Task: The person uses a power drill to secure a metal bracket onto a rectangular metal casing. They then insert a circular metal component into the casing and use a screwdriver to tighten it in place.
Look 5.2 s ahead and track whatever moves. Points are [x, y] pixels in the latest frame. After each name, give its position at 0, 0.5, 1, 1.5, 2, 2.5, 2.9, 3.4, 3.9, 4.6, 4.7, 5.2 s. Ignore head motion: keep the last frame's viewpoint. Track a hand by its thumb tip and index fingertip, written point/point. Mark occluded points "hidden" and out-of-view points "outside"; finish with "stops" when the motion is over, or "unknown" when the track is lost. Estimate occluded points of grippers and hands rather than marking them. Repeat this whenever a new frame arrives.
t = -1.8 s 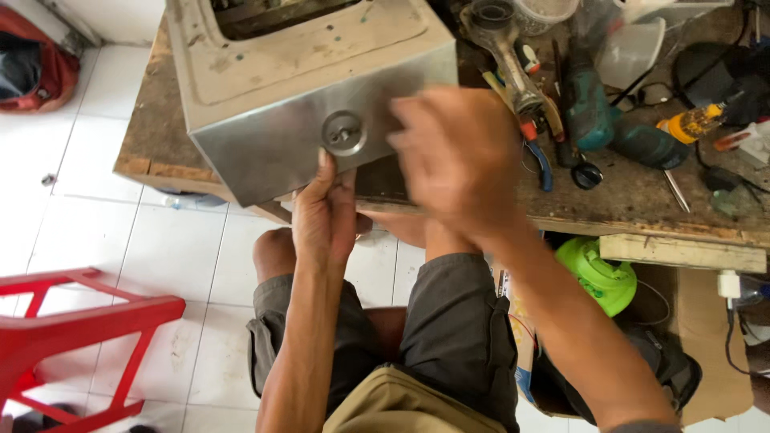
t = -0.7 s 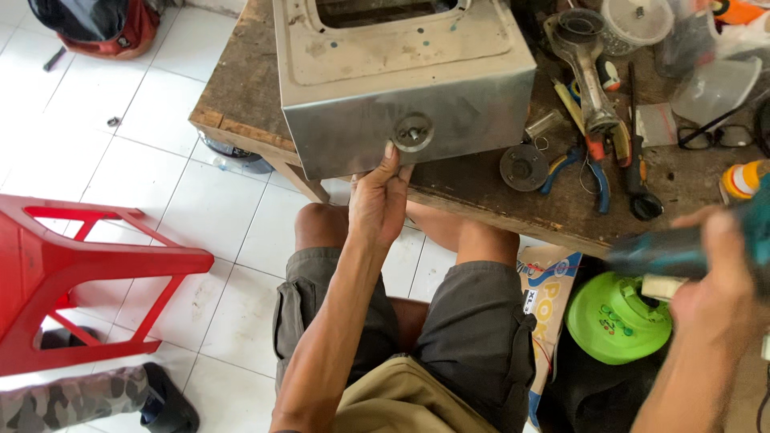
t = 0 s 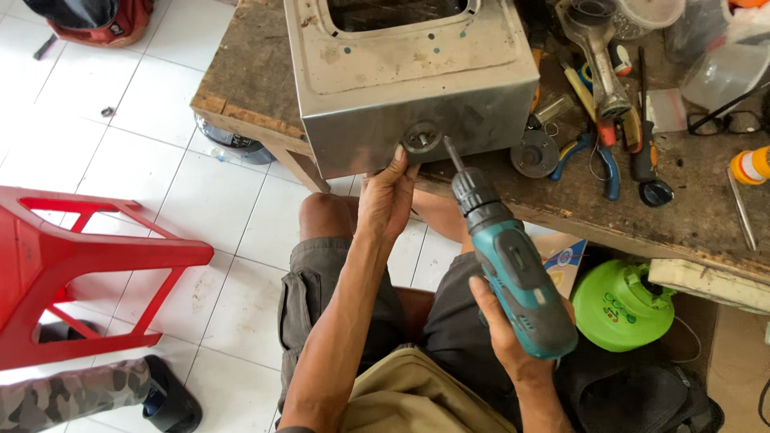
rectangular steel stove casing: [409, 60] [410, 63] [411, 66] [412, 64] [410, 64] [410, 67] [412, 68] [410, 66] [405, 60] [390, 54] stops
teal cordless drill: [515, 271] [500, 259] [478, 256] [480, 251] [492, 260] [468, 263] [438, 263] [448, 256] [506, 264] [721, 162] [709, 151] [680, 126]
left hand: [404, 157]/[387, 136] [403, 157]/[382, 138] [403, 157]/[390, 139] [401, 157]/[386, 135] [402, 157]/[388, 135] [408, 155]/[385, 132] [408, 154]/[392, 136] [404, 155]/[392, 135] [407, 151]/[395, 135] [389, 142]/[363, 142] [387, 142]/[364, 135] [376, 142]/[377, 135]
right hand: [479, 294]/[478, 284] [469, 278]/[475, 275] [459, 274]/[477, 241] [457, 268]/[473, 256] [460, 276]/[481, 268] [444, 278]/[460, 280] [447, 288]/[457, 234] [448, 286]/[456, 228] [465, 287]/[479, 261] [691, 204]/[742, 161] [689, 177]/[716, 132] [656, 166]/[675, 114]

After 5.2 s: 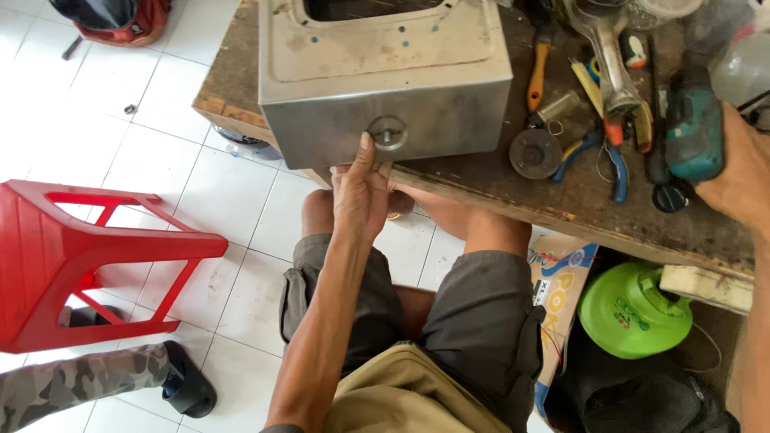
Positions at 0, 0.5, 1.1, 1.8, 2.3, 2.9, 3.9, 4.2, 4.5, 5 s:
rectangular steel stove casing: [383, 51] [379, 45] [355, 51] [322, 70] [314, 79] [310, 91] [334, 79] [354, 103] [361, 110] [364, 110]
left hand: [367, 144]/[370, 137] [363, 146]/[357, 136] [321, 160]/[328, 148] [275, 175]/[286, 172] [255, 180]/[265, 180] [244, 189]/[254, 181] [233, 184]/[251, 179] [197, 150]/[241, 150] [214, 133]/[240, 144] [205, 153]/[223, 152]

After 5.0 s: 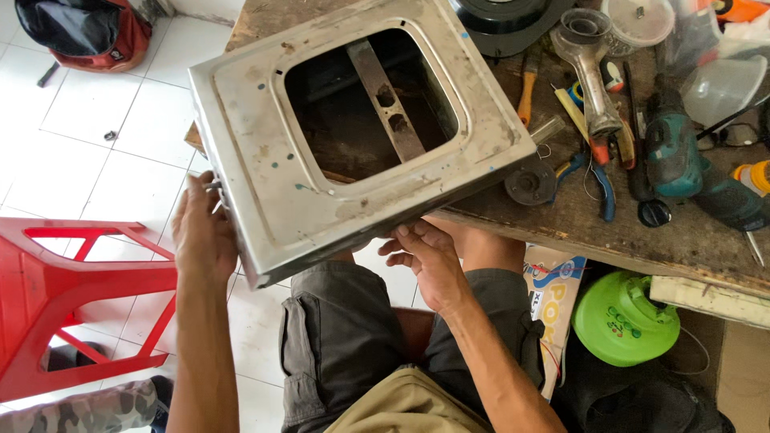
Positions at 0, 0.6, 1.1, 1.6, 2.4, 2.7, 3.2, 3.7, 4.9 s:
rectangular steel stove casing: [355, 138] [339, 130] [337, 126] [332, 127] [334, 130] [355, 110] [258, 66] [206, 52] [177, 83]
metal burner body with tube: [590, 66] [590, 66] [580, 71] [550, 69] [551, 70] [569, 66] [615, 53] [360, 65] [264, 56]
left hand: [194, 187]/[212, 183] [193, 188]/[209, 180] [201, 206]/[147, 184] [345, 235]/[380, 185] [421, 218]/[371, 187] [418, 209]/[363, 160] [107, 97]/[173, 78] outside/[48, 3] [5, 145]/[80, 76]
right hand: [399, 235]/[390, 235] [439, 246]/[434, 239] [547, 50]/[577, 26] [546, 57]/[589, 47] [535, 77]/[599, 58] [552, 64]/[601, 56] [603, 48]/[595, 46] [374, 130]/[375, 69] [243, 75]/[252, 44]

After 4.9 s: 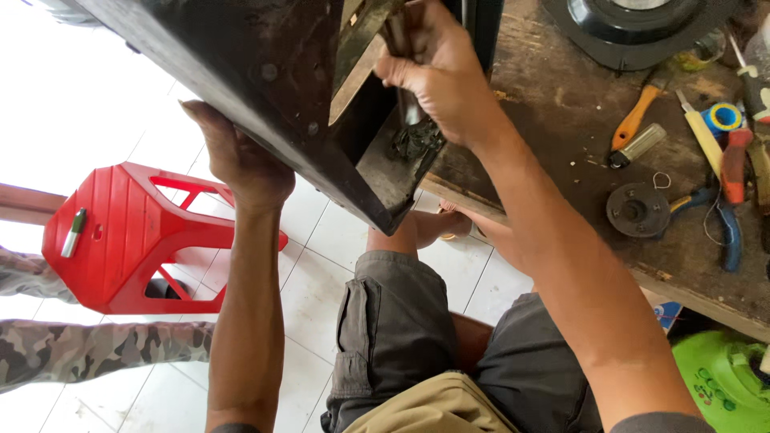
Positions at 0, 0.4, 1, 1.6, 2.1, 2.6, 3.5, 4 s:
rectangular steel stove casing: [313, 72] [314, 80] [323, 82] [321, 84] [646, 96] [653, 91] [666, 90] [679, 85]
metal burner body with tube: [399, 54] [386, 57] [392, 61] [411, 69] [486, 83] [509, 95] [572, 85] [600, 59]
left hand: [192, 113]/[249, 60] [181, 121]/[249, 72] [196, 129]/[244, 99] [225, 140]/[258, 141] [637, 271]/[553, 158] [705, 341]/[615, 184] [627, 127]/[548, 25] [650, 118]/[580, 4]
right hand: [373, 70]/[389, 42] [356, 73]/[359, 36] [375, 95]/[380, 71] [401, 101]/[410, 80] [569, 170]/[531, 126] [575, 132]/[545, 82] outside outside

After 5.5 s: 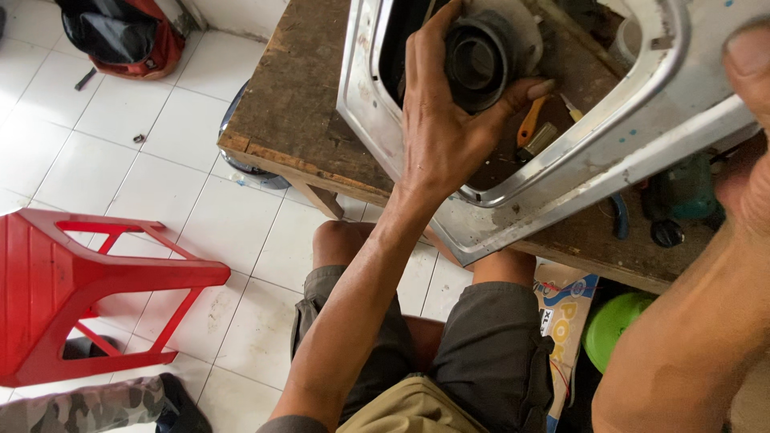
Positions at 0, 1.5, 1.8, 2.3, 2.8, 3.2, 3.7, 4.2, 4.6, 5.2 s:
rectangular steel stove casing: [535, 96] [430, 94] [378, 120] [376, 121] [361, 108] [376, 105] [379, 100] [374, 105] stops
metal burner body with tube: [487, 60] [418, 68] [376, 98] [375, 93] [358, 77] [372, 79] stops
round dark burner cap: [543, 193] [543, 193] [543, 193] [543, 193] [543, 193] [543, 193] [538, 193] [358, 45] [358, 67] [367, 58]
left hand: [540, 93]/[455, 9] [330, 78]/[289, 83] [318, 119]/[280, 136] [319, 95]/[278, 118] [299, 89]/[262, 133] [325, 76]/[270, 62] [341, 98]/[304, 38] [345, 110]/[319, 37] [344, 114]/[336, 45] [346, 112]/[347, 58]
right hand: [734, 54]/[752, 33] [559, 67]/[561, 38] [451, 76]/[462, 76] [459, 59]/[477, 99] [437, 50]/[428, 48] [617, 107]/[616, 89] [537, 219]/[545, 176] [360, 84]/[368, 5] [361, 83]/[366, 34] [352, 60]/[385, 7]

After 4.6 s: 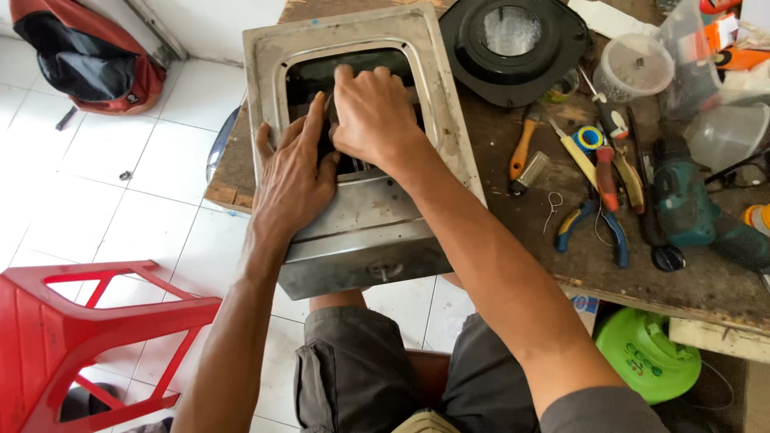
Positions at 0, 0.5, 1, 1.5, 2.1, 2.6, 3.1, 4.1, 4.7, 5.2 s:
rectangular steel stove casing: [361, 156] [361, 158] [367, 151] [368, 156] [371, 148] [368, 157] [364, 154] [325, 164] [299, 183] [396, 176]
metal burner body with tube: [358, 131] [358, 131] [358, 131] [358, 131] [358, 131] [358, 131] [358, 131] [333, 147] [314, 165] [401, 178]
round dark burner cap: [343, 114] [351, 107] [351, 107] [351, 107] [366, 104] [356, 109] [356, 109] [331, 124] [316, 146] [409, 166]
black stove pan support: [513, 42] [513, 42] [515, 39] [591, 4] [585, 24] [538, 62] [565, 76] stops
left hand: [332, 166]/[319, 99] [334, 164]/[331, 110] [336, 165]/[334, 119] [339, 161]/[336, 119] [382, 134]/[355, 77] [307, 227]/[259, 183] [306, 273]/[295, 264] [294, 294]/[274, 290] [225, 273]/[231, 272] [304, 172]/[267, 158]
right hand: [347, 129]/[349, 81] [336, 110]/[366, 52] [508, 83]/[487, 33] outside [647, 41]/[646, 32] [585, 59]/[575, 64] [467, 141]/[476, 142] [399, 35]/outside [435, 109]/[432, 113] [523, 244]/[533, 226]

